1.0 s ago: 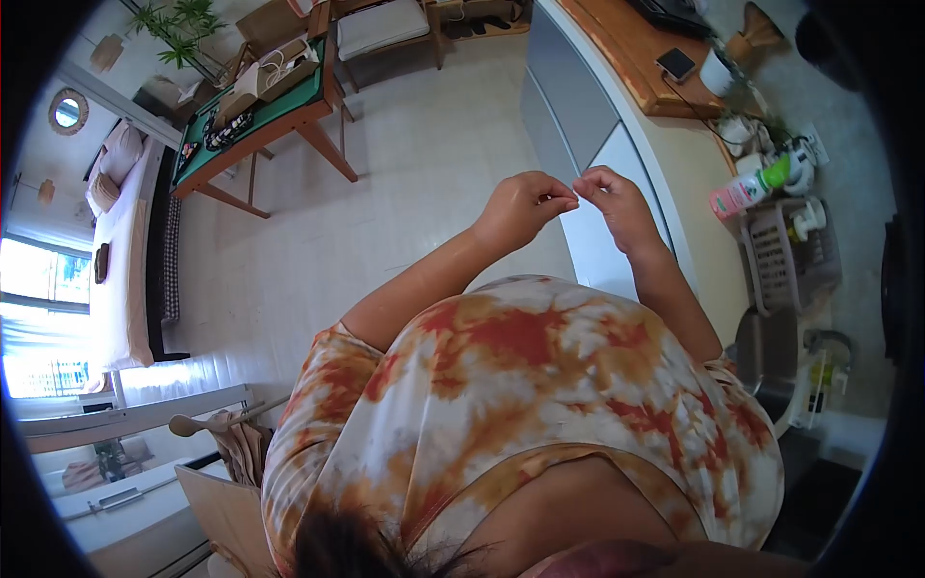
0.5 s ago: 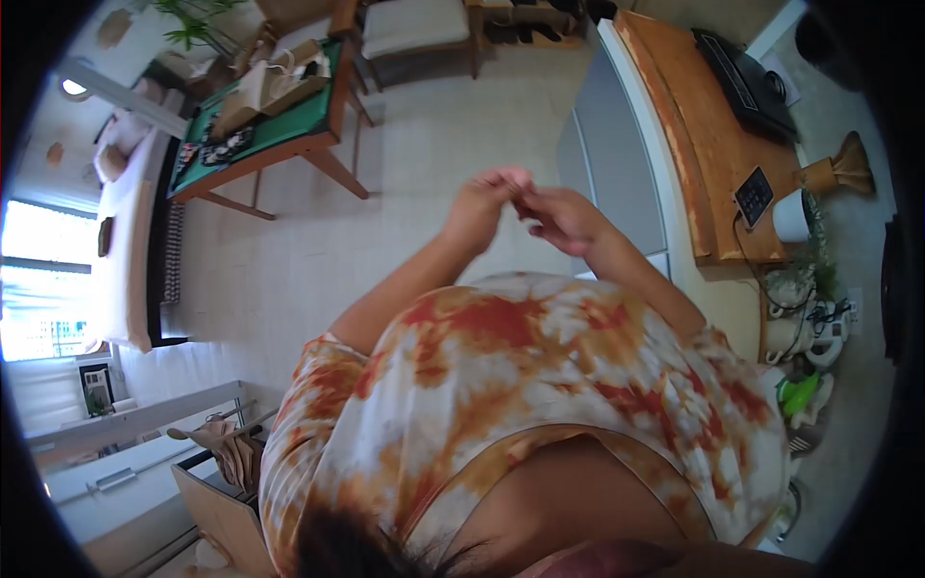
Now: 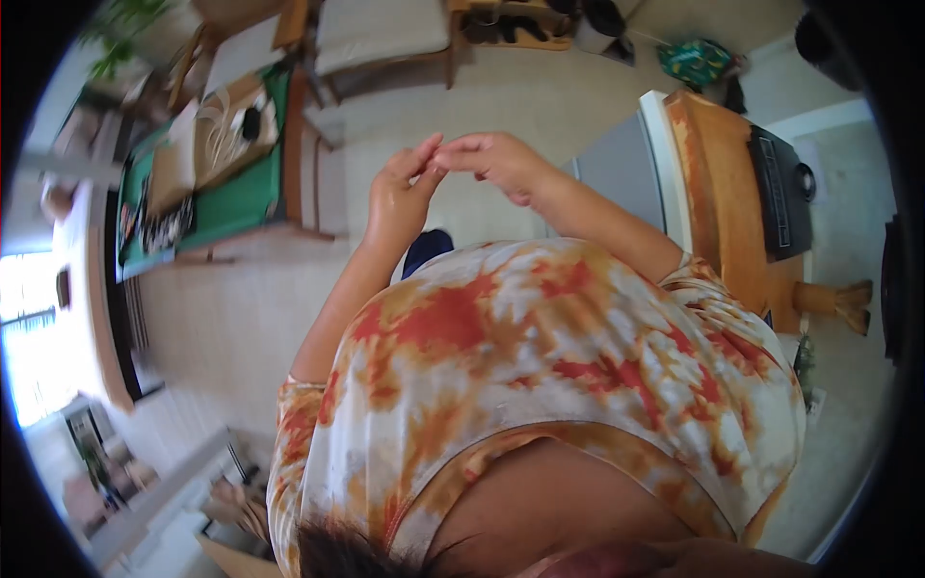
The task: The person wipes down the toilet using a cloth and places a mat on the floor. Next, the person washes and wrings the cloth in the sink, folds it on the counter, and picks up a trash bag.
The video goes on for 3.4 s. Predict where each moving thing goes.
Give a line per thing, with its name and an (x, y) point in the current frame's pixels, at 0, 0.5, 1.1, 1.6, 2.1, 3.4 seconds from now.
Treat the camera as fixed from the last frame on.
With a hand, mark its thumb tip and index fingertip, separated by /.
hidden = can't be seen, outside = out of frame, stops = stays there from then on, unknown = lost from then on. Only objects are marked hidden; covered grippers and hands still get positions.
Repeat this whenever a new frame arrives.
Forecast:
left hand: (445, 163)/(441, 135) outside outside outside (727, 8)/(727, 10) (777, 56)/(779, 63)
right hand: (447, 149)/(440, 155) outside outside (713, 9)/(708, 12) (737, 10)/(734, 9) (781, 63)/(780, 63)

